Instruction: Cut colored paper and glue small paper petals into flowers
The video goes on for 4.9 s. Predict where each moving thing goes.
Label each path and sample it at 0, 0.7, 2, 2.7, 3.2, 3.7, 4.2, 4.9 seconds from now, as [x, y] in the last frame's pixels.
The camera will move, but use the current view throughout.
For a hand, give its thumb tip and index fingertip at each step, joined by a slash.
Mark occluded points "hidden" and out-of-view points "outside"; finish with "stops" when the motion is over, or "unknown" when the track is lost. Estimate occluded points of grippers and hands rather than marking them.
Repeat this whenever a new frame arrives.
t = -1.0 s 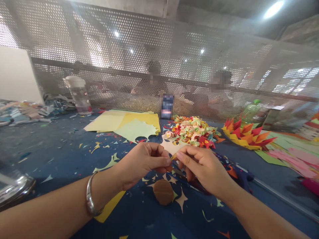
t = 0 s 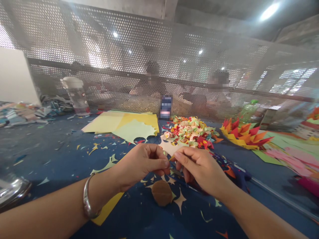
left hand: [171, 164]/[167, 165] [171, 159]/[166, 160] [169, 163]/[166, 165] [172, 170]/[167, 170] [173, 163]/[169, 165] [172, 170]/[167, 170] [171, 169]/[166, 170] [173, 171]/[168, 172]

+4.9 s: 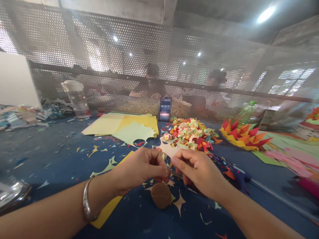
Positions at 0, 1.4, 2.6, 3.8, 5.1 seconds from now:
thin yellow paper strip: [170, 165] [168, 169] [163, 195] stops
small pale green paper flower: [164, 157] [165, 156] [163, 158] [171, 165] [169, 169]
left hand: [172, 173]/[167, 175] [165, 178]/[164, 171] [163, 156]/[158, 157] [170, 165]/[166, 163] [164, 168]/[168, 168]
right hand: [173, 160]/[175, 171] [173, 161]/[176, 171] [171, 165]/[173, 172] [173, 165]/[175, 171] [174, 169]/[174, 173]

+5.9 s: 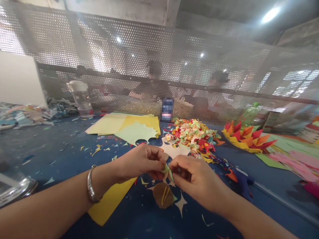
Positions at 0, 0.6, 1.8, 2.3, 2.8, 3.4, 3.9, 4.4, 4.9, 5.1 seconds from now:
small pale green paper flower: [167, 173] [166, 178] [172, 167] [172, 168] [171, 168] [173, 168] [169, 169] [171, 167] stops
left hand: [169, 169]/[166, 168] [170, 167]/[167, 168] [173, 171]/[168, 162] [171, 166]/[166, 161] [166, 167]/[172, 169] [171, 167]/[167, 164] [163, 169]/[169, 165] [162, 166]/[169, 169] [164, 168]/[170, 168] [166, 171]/[168, 168]
right hand: [175, 176]/[173, 179] [173, 181]/[168, 179] [174, 171]/[173, 168] [172, 172]/[174, 170] [173, 170]/[173, 169] [173, 170]/[175, 169] [175, 172]/[173, 171] [176, 169]/[172, 168] [175, 168]/[171, 167] [175, 169]/[170, 166]

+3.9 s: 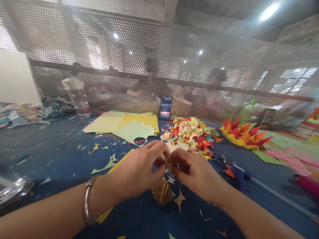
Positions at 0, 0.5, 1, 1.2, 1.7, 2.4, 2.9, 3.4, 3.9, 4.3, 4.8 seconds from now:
left hand: [161, 167]/[167, 162] [161, 163]/[167, 166] [162, 165]/[169, 165] [164, 168]/[167, 165] [164, 165]/[166, 166] [167, 169]/[166, 168] [168, 170]/[165, 170] [162, 171]/[165, 169] [161, 173]/[165, 173] [162, 164]/[164, 165] [165, 164]/[165, 164]

